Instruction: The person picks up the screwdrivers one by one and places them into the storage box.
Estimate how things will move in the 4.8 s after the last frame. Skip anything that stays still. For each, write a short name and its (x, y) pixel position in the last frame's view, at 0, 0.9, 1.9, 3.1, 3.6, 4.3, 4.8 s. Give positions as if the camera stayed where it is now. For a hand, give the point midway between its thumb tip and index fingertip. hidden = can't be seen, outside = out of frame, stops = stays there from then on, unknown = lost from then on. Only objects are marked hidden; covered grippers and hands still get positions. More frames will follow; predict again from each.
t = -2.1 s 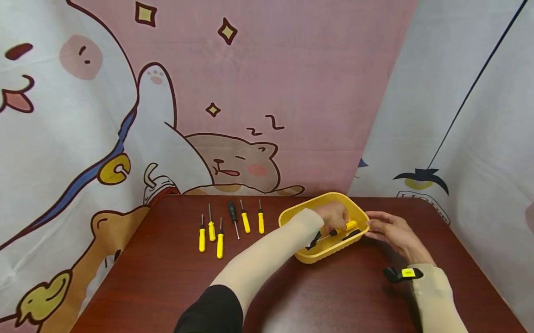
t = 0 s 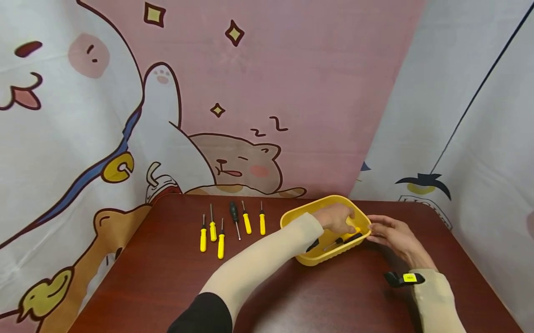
left hand: (362, 226) (360, 214) (340, 204) (298, 194) (279, 193) (256, 202) (241, 205)

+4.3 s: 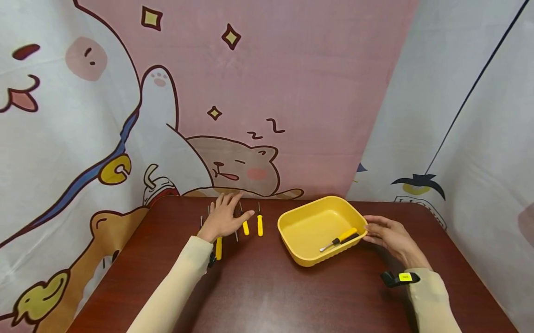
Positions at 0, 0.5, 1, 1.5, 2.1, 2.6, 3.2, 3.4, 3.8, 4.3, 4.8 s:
left hand: (253, 203) (239, 206) (223, 211) (212, 217) (206, 228) (207, 231) (208, 232) (208, 232) (206, 232) (205, 228) (208, 226)

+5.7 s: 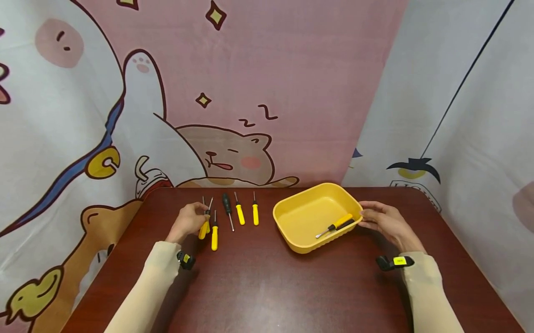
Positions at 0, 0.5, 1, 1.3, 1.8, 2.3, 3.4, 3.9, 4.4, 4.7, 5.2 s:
yellow screwdriver with black collar: (205, 221) (212, 219) (219, 217) (221, 216) (227, 214) (233, 211) (249, 202) (260, 201) (273, 199) (282, 201) (296, 202)
left hand: (214, 214) (220, 213) (227, 211) (231, 210) (236, 207) (242, 205) (260, 196) (271, 194) (284, 194) (293, 196) (306, 200)

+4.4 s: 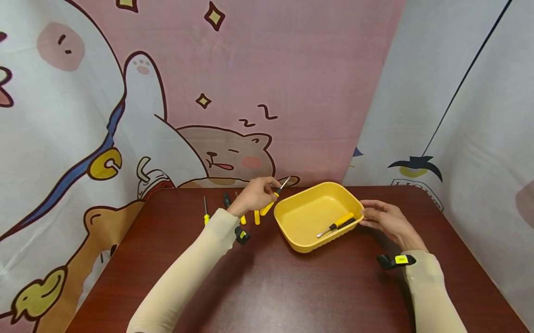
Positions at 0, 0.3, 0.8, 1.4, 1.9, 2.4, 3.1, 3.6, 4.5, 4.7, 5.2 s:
yellow screwdriver with black collar: (274, 199) (283, 201) (297, 202) (308, 206) (318, 210) (324, 215) (327, 220) (327, 223) stops
left hand: (284, 193) (294, 196) (307, 200) (320, 203) (329, 209) (337, 215) (340, 221) (340, 223) (341, 225) (341, 223) (343, 218)

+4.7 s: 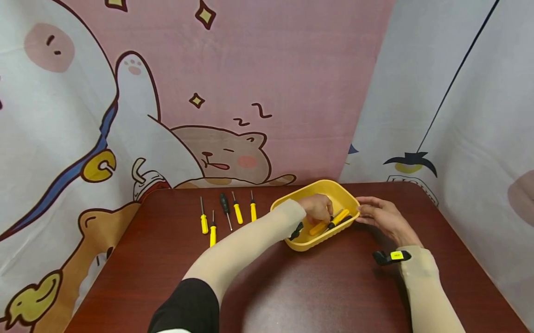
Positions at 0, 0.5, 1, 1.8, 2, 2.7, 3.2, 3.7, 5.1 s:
left hand: (337, 221) (339, 215) (342, 211) (333, 200) (329, 199) (310, 190) (293, 186) unknown

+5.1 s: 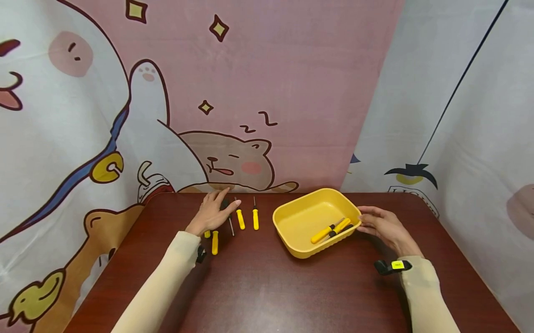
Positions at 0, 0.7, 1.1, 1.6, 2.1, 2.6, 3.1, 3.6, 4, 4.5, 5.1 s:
yellow screwdriver with long shaft: (207, 233) (207, 233) (207, 233) (207, 220) (207, 221) (207, 221) (205, 220) (206, 219) (209, 218) (213, 217) (219, 216)
left hand: (239, 195) (218, 198) (212, 208) (213, 215) (211, 217) (210, 218) (209, 218) (211, 216) (213, 215) (219, 214) (224, 213)

